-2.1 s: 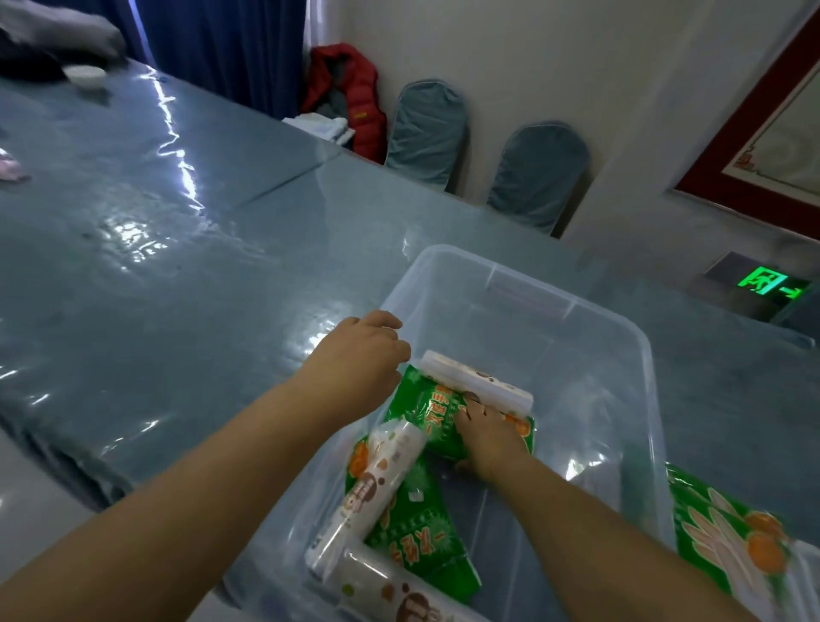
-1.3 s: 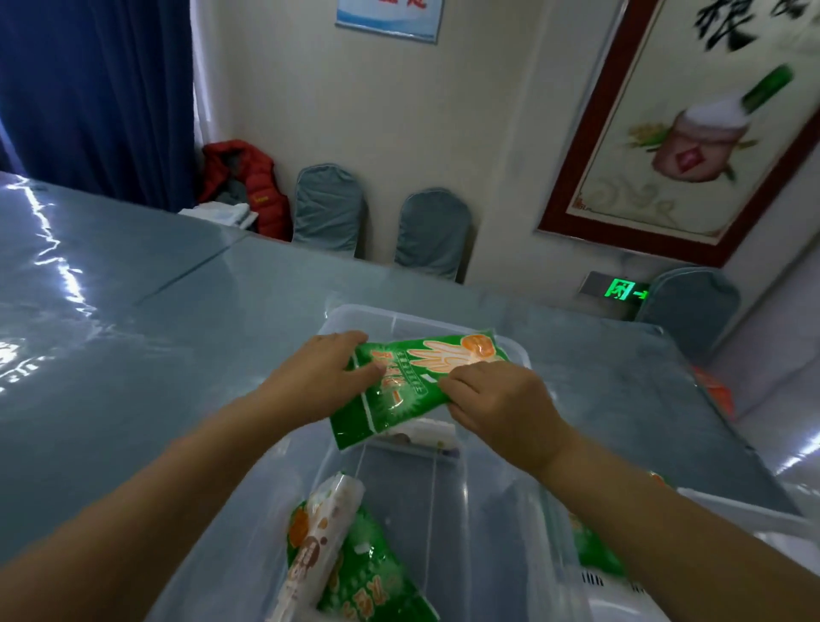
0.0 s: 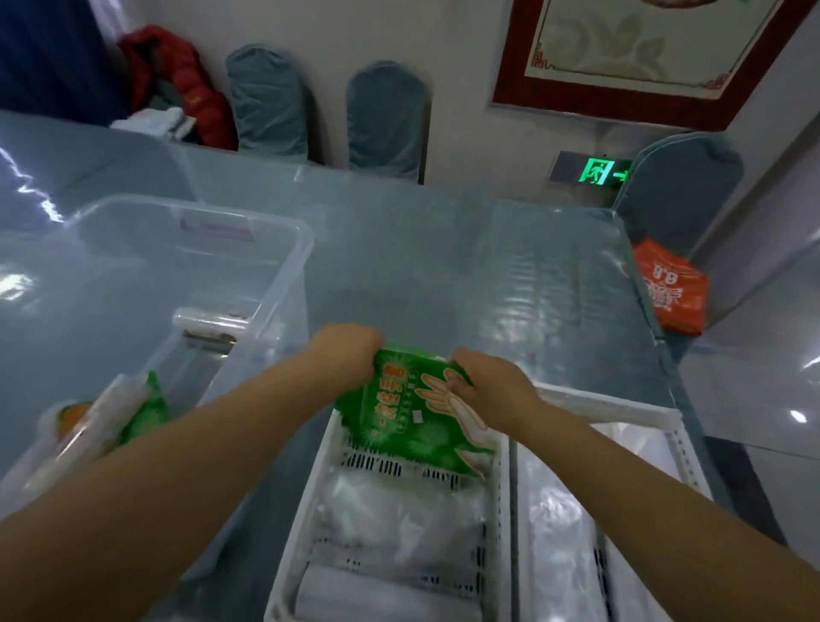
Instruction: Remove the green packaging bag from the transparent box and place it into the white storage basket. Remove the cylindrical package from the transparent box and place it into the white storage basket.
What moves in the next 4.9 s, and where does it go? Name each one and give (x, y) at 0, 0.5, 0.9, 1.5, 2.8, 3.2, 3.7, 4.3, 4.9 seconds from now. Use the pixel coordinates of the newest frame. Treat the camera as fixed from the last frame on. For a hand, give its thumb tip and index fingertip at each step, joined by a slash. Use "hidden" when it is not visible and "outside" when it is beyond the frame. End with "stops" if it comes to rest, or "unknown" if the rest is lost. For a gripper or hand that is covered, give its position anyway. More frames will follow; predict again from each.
green glove packet: (416, 410) (414, 428) (410, 434) (400, 436) hidden (409, 440) stops
white printed cylindrical roll: (87, 436) (87, 436) (87, 436) (87, 436) (77, 414) (88, 328) (161, 276) (158, 239) (363, 321)
white printed cylindrical roll: (67, 529) (67, 529) (67, 529) (67, 529) (67, 529) (67, 529) (78, 494) (91, 450) (138, 409)
left hand: (369, 364)/(369, 354) (379, 440)/(389, 380) (371, 444)/(383, 384) (342, 398)/(348, 358) outside (7, 363)/(36, 276) unknown
right hand: (445, 373)/(450, 369) (427, 398)/(437, 382) (426, 410)/(438, 383) (412, 395)/(399, 371) (95, 403)/(85, 374) (96, 356)/(109, 310) (174, 313)/(198, 275) (153, 294)/(192, 252) (343, 378)/(394, 349)

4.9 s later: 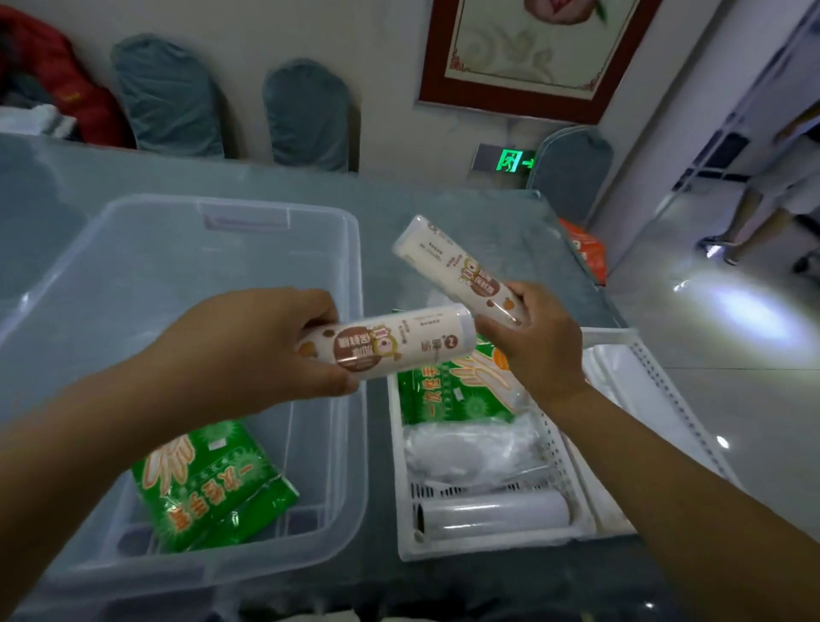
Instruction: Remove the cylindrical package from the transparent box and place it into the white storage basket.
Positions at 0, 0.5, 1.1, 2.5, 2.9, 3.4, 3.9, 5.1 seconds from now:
white printed cylindrical roll: (464, 274) (537, 343) (531, 356) (494, 398) (519, 419) (482, 380) (481, 372) (464, 419)
white printed cylindrical roll: (384, 342) (505, 462) (480, 475) stops
clear soft plastic bag: (471, 450) (471, 450) (483, 441) (434, 304) (489, 358) (481, 353) (467, 339) (472, 365)
left hand: (358, 382)/(335, 336) (502, 467)/(479, 429) (477, 435)/(474, 405) (416, 329)/(419, 332) (471, 347)/(468, 343) (467, 355)/(458, 323) (483, 441)/(488, 429) (433, 329)/(432, 331)
right hand: (469, 317)/(498, 290) (553, 375)/(565, 346) (550, 385)/(555, 355) (524, 427)/(528, 385) (551, 438)/(546, 397) (510, 405)/(517, 371) (511, 396)/(517, 361) (505, 425)/(493, 398)

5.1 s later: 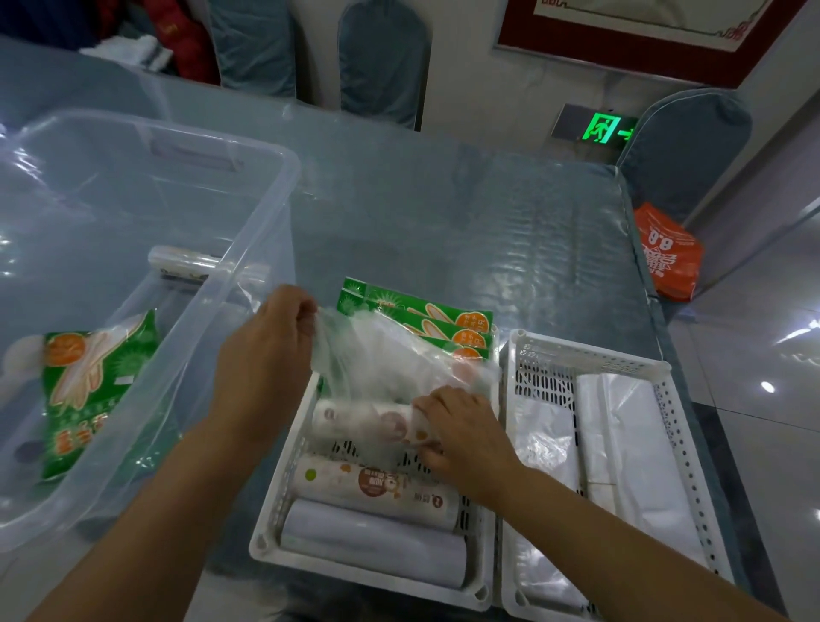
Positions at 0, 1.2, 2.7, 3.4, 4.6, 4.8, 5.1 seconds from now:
white printed cylindrical roll: (378, 423) (393, 449) stops
clear soft plastic bag: (384, 363) (411, 343) (410, 378) (414, 383) (399, 396) stops
left hand: (305, 308)/(309, 311) (374, 342)/(361, 321) (372, 356)/(385, 302) (388, 379)/(389, 321) (335, 311)/(344, 302) (331, 308)/(343, 297) (337, 309)/(340, 304)
right hand: (419, 445)/(418, 407) (441, 308)/(453, 293) (451, 352)/(459, 347) (430, 404)/(445, 337) (464, 321)/(456, 310) (472, 320)/(464, 311) (464, 318)/(464, 319)

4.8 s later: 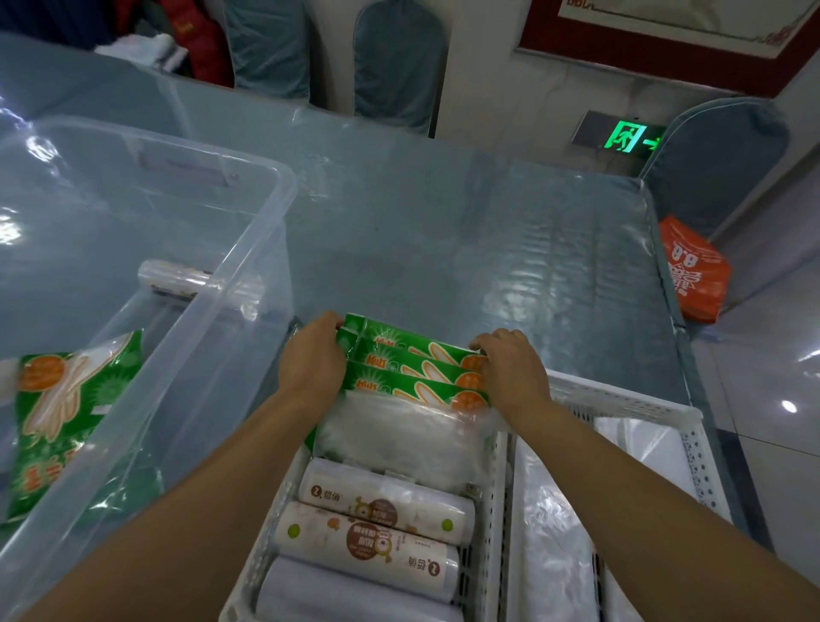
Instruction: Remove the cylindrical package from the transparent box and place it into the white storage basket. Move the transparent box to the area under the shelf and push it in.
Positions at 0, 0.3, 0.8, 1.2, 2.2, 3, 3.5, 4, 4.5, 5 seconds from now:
green glove packet: (410, 390) (406, 392) (405, 389) (408, 393) (443, 394) (443, 394) (443, 394) hidden hidden hidden
transparent plastic box: (122, 336) (122, 336) (122, 336) (122, 336) (122, 336) (253, 329) (324, 282) outside outside outside
left hand: (325, 340)/(339, 326) (332, 340)/(336, 334) (346, 346)/(333, 337) (354, 367)/(346, 345) (143, 341)/(169, 308) outside outside unknown
right hand: (481, 356)/(472, 345) (472, 355)/(472, 355) (467, 357)/(473, 358) (468, 383)/(474, 376) (267, 375)/(265, 367) (38, 453)/(62, 419) outside unknown

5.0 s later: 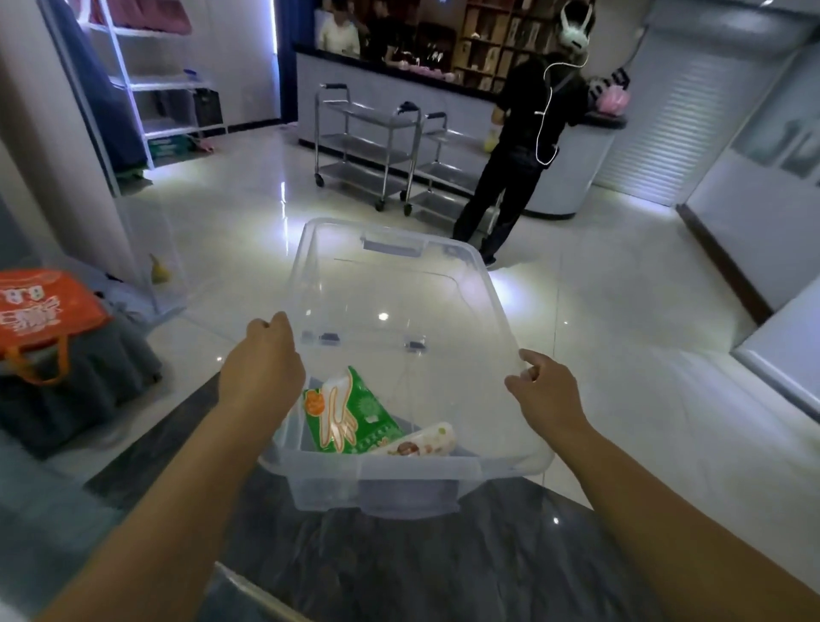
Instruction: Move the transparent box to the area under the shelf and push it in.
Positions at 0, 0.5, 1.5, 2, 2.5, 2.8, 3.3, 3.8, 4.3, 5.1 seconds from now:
transparent plastic box: (400, 369) (373, 348) (319, 259) (294, 228) (267, 201) (257, 181) (240, 162) (217, 144) (210, 132) (195, 128)
left hand: (286, 349)/(281, 333) (313, 294)/(308, 285) (274, 195)/(269, 195) (263, 166)/(257, 165) (235, 145)/(230, 146) (220, 124)/(215, 124) (208, 106)/(205, 103) (185, 92)/(182, 92) (178, 82)/(174, 82) (167, 78)/(165, 78)
right hand: (508, 373)/(520, 349) (443, 300)/(446, 290) (356, 198)/(358, 195) (329, 165)/(330, 164) (293, 140)/(293, 139) (277, 123)/(278, 123) (258, 109)/(259, 109) (231, 92)/(231, 93) (220, 82)/(221, 83) (202, 78)/(203, 79)

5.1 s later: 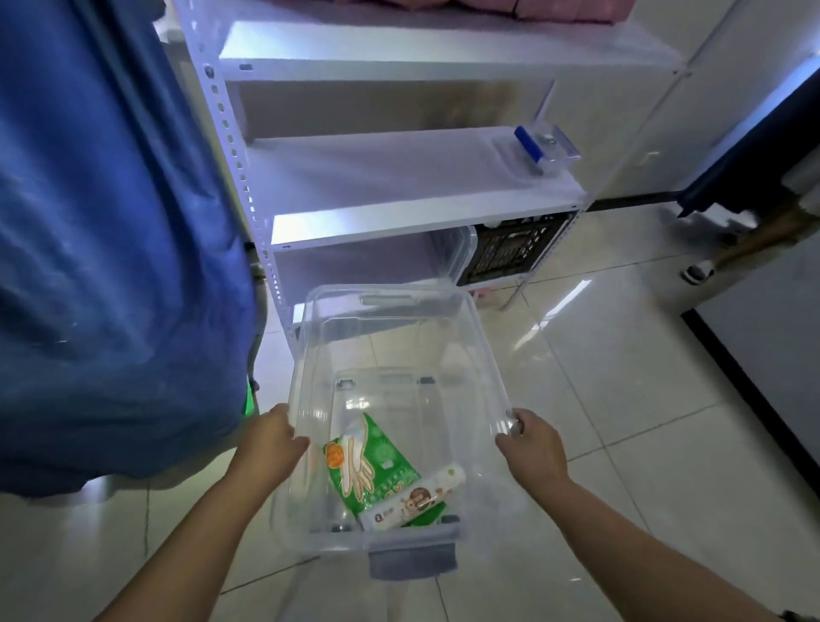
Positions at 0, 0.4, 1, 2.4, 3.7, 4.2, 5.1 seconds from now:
transparent plastic box: (395, 430) (381, 329) (376, 294) (375, 286) (350, 280) (367, 284) (364, 256)
transparent box lid: (455, 253) (455, 253) (455, 253) (444, 257) (373, 294) (373, 302) (360, 270)
left hand: (303, 437)/(297, 425) (315, 339)/(311, 330) (317, 303)/(311, 293) (325, 321)/(327, 321) (316, 315)/(323, 316) (324, 327)/(326, 327) (318, 265)/(318, 262)
right hand: (500, 436)/(502, 420) (459, 333)/(464, 319) (429, 290)/(430, 287) (436, 248)/(438, 248) (321, 330)/(327, 322) (423, 301)/(430, 291) (405, 258)/(408, 250)

